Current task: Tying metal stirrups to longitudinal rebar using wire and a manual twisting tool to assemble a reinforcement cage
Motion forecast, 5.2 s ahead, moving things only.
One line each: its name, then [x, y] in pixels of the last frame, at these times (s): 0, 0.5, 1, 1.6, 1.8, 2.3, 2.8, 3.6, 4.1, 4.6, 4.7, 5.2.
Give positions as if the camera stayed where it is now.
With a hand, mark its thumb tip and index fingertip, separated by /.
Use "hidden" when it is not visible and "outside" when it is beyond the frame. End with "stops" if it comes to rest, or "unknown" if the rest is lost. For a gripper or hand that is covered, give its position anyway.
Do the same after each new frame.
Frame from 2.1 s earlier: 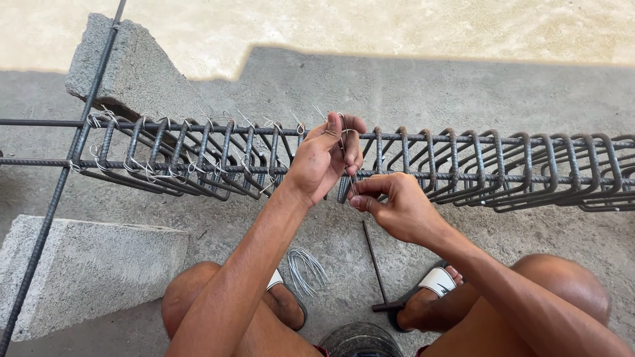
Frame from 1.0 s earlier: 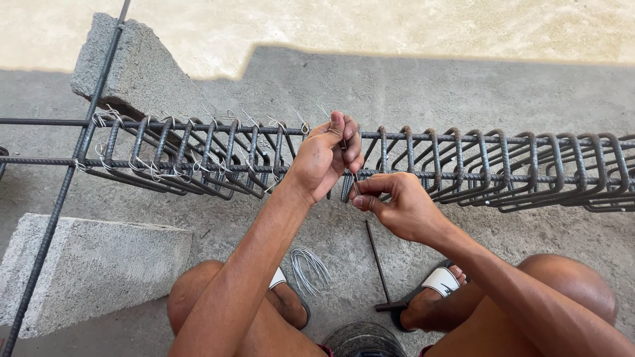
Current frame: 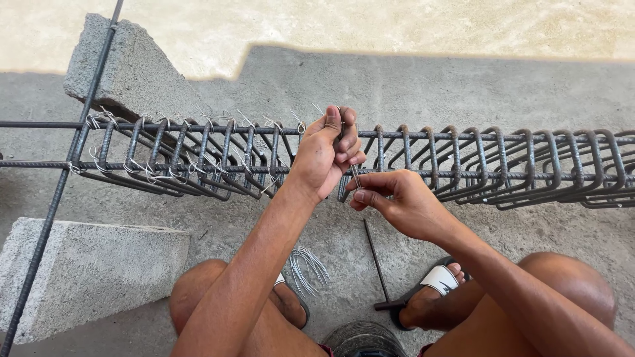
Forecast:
folded silver tie wire: [350, 161] [356, 165] [355, 167] [349, 155] [347, 155] [352, 158] [361, 140] [359, 144] [367, 144] [372, 148] [375, 153] [406, 168]
left hand: [326, 103]/[348, 119] [345, 110]/[361, 130] [337, 104]/[338, 132] [323, 95]/[342, 125] [318, 97]/[336, 126] [332, 103]/[344, 133] [351, 104]/[367, 122] [358, 109]/[368, 130] [364, 112]/[382, 126] [370, 121]/[384, 139] [374, 127]/[388, 145] [397, 152]/[413, 169]
right hand: [359, 196]/[347, 195] [363, 203]/[361, 201] [358, 214]/[356, 215] [360, 194]/[350, 202] [363, 183]/[353, 195] [361, 190]/[352, 201] [371, 174]/[361, 186] [365, 177]/[357, 191] [378, 178]/[370, 194] [384, 183]/[375, 198] [385, 186]/[374, 200] [432, 192]/[416, 206]

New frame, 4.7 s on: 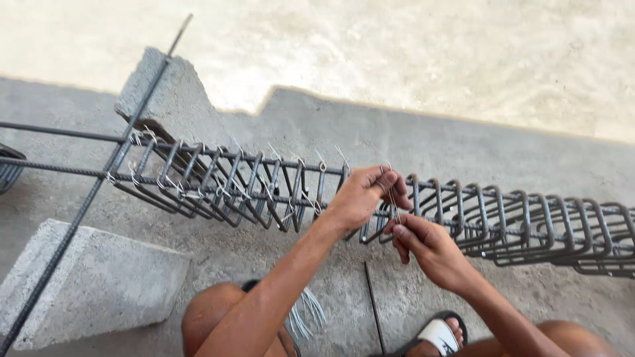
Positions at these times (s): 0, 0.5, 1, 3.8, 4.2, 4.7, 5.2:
folded silver tie wire: [392, 196] [417, 212] [453, 223] hidden [396, 197] [390, 192] [399, 184]
left hand: [394, 173]/[405, 190] [412, 197]/[426, 215] [377, 209]/[361, 206] [274, 160]/[270, 159] [376, 190]/[359, 202] [366, 184]/[360, 197] [370, 179]/[366, 193]
right hand: [398, 227]/[386, 239] [438, 237]/[422, 249] [488, 239]/[479, 250] [510, 262]/[506, 279] [418, 205]/[419, 214] [404, 198]/[402, 203] [423, 199]/[420, 185]

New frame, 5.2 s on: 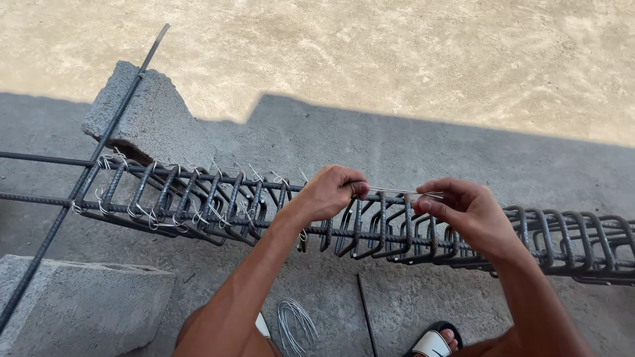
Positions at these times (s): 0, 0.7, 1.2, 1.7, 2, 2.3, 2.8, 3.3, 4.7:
folded silver tie wire: [395, 191] [411, 194] [421, 204] [397, 206] [388, 211] [389, 213] [419, 185] [420, 191] [365, 181]
left hand: [364, 187]/[361, 202] [375, 196]/[371, 211] [320, 188]/[319, 187] [346, 186]/[352, 175] [359, 212]/[369, 207] [372, 213]/[370, 214] [395, 201]/[396, 209] [408, 202]/[407, 210] [351, 158]/[348, 170]
right hand: [421, 207]/[417, 191] [402, 193]/[384, 194] [416, 216]/[421, 230] [407, 219]/[422, 237] [399, 216]/[415, 235] [401, 215]/[407, 230] [466, 165]/[441, 171] [491, 156]/[462, 174] [385, 204]/[383, 223]

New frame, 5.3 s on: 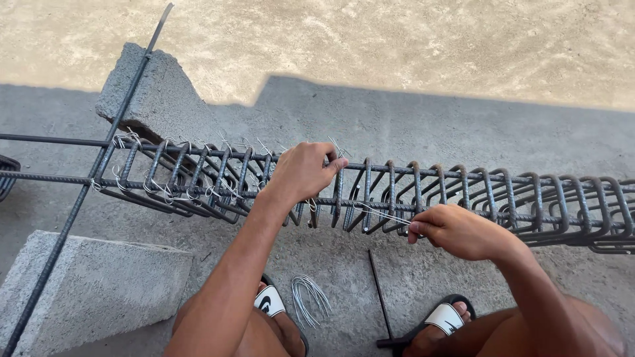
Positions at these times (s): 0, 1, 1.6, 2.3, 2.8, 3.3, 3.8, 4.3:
folded silver tie wire: [387, 215] [350, 210] [349, 210] [345, 215] [347, 212] [349, 215] [351, 219] [353, 218]
left hand: [341, 164]/[332, 168] [333, 184]/[322, 175] [333, 186]/[321, 184] [335, 192]/[330, 191] [331, 192]/[327, 188] [333, 202]/[334, 197] [338, 220]/[346, 199] [354, 219]/[341, 199]
right hand: [415, 224]/[419, 247] [361, 221]/[357, 239] [358, 219]/[351, 232] [353, 218]/[344, 231] [353, 214]/[343, 225] [348, 216]/[344, 220] [354, 216]/[353, 226] [361, 221]/[364, 240]

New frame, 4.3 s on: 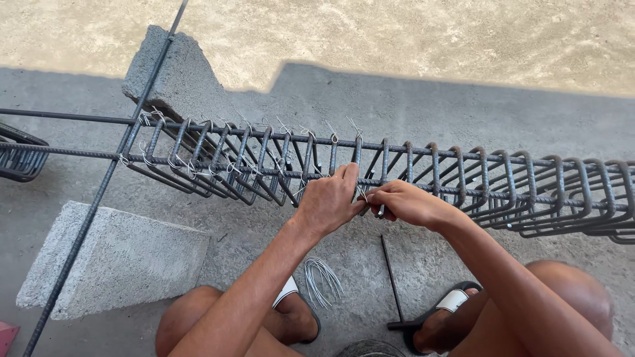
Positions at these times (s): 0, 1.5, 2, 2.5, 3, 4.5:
folded silver tie wire: [363, 194] [358, 187] [361, 181] [354, 180] [353, 180] [361, 180]
left hand: [363, 197]/[352, 177] [369, 195]/[349, 184] [360, 191]/[357, 187] [354, 179]/[349, 185] [355, 173]/[350, 178] [364, 175]/[356, 181]
right hand: [370, 196]/[373, 215] [368, 189]/[361, 173] [364, 179]/[372, 186] [356, 177]/[366, 194] [354, 182]/[360, 197] [407, 312]/[412, 315]

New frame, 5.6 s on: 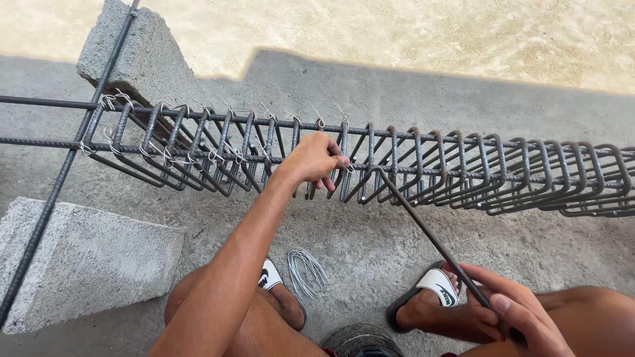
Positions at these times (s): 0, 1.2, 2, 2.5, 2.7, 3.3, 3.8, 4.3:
T-handled metal twisting tool: [443, 252] [440, 188] [434, 184] [421, 204] [420, 166] [410, 159] [404, 165] [388, 155]
right hand: [495, 302]/[449, 269] [533, 123]/[490, 194] [497, 175]/[461, 162] [475, 281]/[496, 218] [457, 221]/[485, 177] [448, 185]/[492, 174] [433, 186]/[487, 197] [399, 165]/[481, 165]

